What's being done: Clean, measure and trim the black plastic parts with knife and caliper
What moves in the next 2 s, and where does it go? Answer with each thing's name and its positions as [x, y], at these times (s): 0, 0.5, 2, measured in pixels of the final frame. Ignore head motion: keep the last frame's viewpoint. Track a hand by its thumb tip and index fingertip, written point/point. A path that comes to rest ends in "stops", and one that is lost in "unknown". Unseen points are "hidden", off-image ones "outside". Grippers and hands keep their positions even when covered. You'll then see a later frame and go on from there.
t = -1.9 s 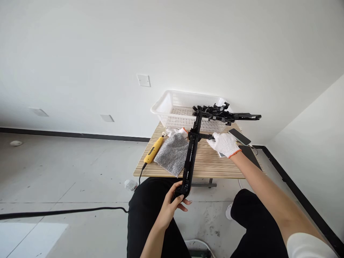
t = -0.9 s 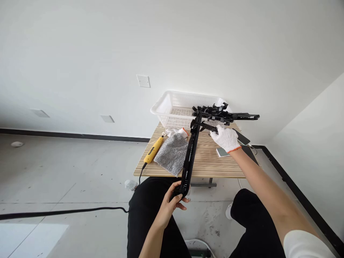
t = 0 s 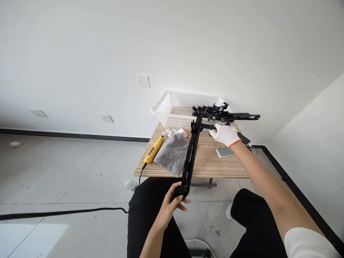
black caliper: [210, 127] [211, 128] [212, 154]
right hand: [211, 130]/[217, 130] [212, 130]/[218, 131] [231, 134]/[231, 135]

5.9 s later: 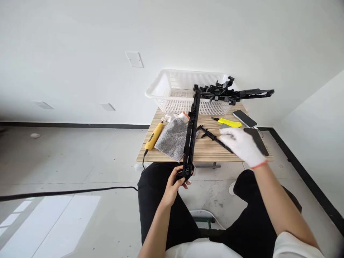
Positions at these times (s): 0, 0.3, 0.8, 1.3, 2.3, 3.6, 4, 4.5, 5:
long black plastic part: [192, 133] [192, 133] [194, 126] [196, 127] [195, 127] [196, 125] [205, 136] [203, 137] [200, 138]
black caliper: [214, 138] [214, 138] [222, 135] [206, 161] [208, 164] [213, 135] [218, 138] stops
left hand: [184, 177]/[184, 168] [185, 176]/[184, 168] [189, 177]/[186, 167] [190, 178]/[188, 169] [192, 180]/[187, 185] [192, 178]/[188, 182] [201, 183]/[201, 178] unknown

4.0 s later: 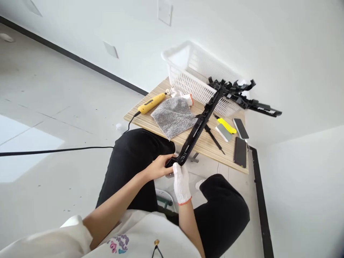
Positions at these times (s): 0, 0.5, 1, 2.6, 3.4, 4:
long black plastic part: [200, 127] [197, 127] [195, 127] [215, 76] [213, 84] [209, 81]
yellow utility knife: [226, 125] [226, 125] [226, 125] [207, 130] [198, 136] [198, 133]

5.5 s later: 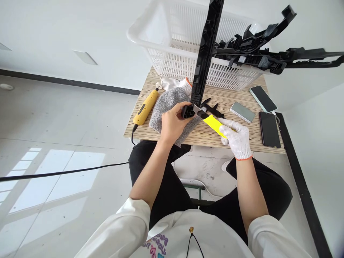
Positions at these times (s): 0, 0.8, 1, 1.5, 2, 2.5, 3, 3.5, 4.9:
long black plastic part: [205, 50] [206, 52] [205, 53] [207, 55] [208, 55] [208, 55] [208, 56] [208, 56] [209, 59]
right hand: [218, 128]/[216, 122] [222, 124]/[218, 120] [222, 124]/[219, 120] [223, 124]/[221, 119] [220, 127]/[218, 120] [220, 126]/[219, 120] [221, 125]/[220, 121] [224, 124]/[223, 120] [225, 123]/[223, 120]

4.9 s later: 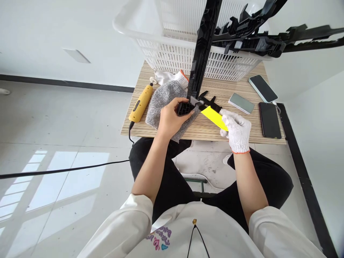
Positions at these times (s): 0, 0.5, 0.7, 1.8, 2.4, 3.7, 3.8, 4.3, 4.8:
long black plastic part: [203, 46] [204, 46] [204, 46] [210, 49] [212, 50] [210, 52] [210, 52] [194, 51] [194, 52]

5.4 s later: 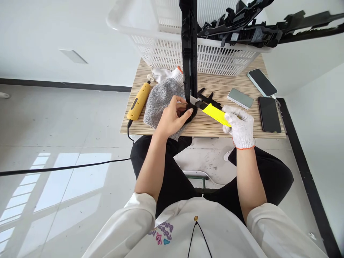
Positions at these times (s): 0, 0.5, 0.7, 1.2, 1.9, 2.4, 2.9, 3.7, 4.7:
long black plastic part: [189, 47] [189, 47] [188, 47] [186, 53] [185, 60] [188, 62] [193, 66] [197, 71] [191, 71]
yellow utility knife: [214, 113] [202, 107] [200, 110] [212, 107] [211, 116] [215, 108] [212, 111] [210, 113] [212, 109]
left hand: [194, 110]/[187, 105] [194, 111]/[185, 104] [191, 112]/[183, 102] [184, 109]/[183, 102] [186, 104]/[184, 105] [186, 104]/[185, 106] [195, 117]/[188, 106] [193, 117]/[188, 104] [192, 119]/[185, 96]
right hand: [223, 112]/[222, 109] [212, 110]/[210, 103] [206, 121]/[203, 105] [214, 120]/[208, 109] [215, 119]/[214, 115] [216, 116]/[216, 114] [218, 113]/[219, 114] [215, 116]/[213, 113] [213, 117]/[212, 113]

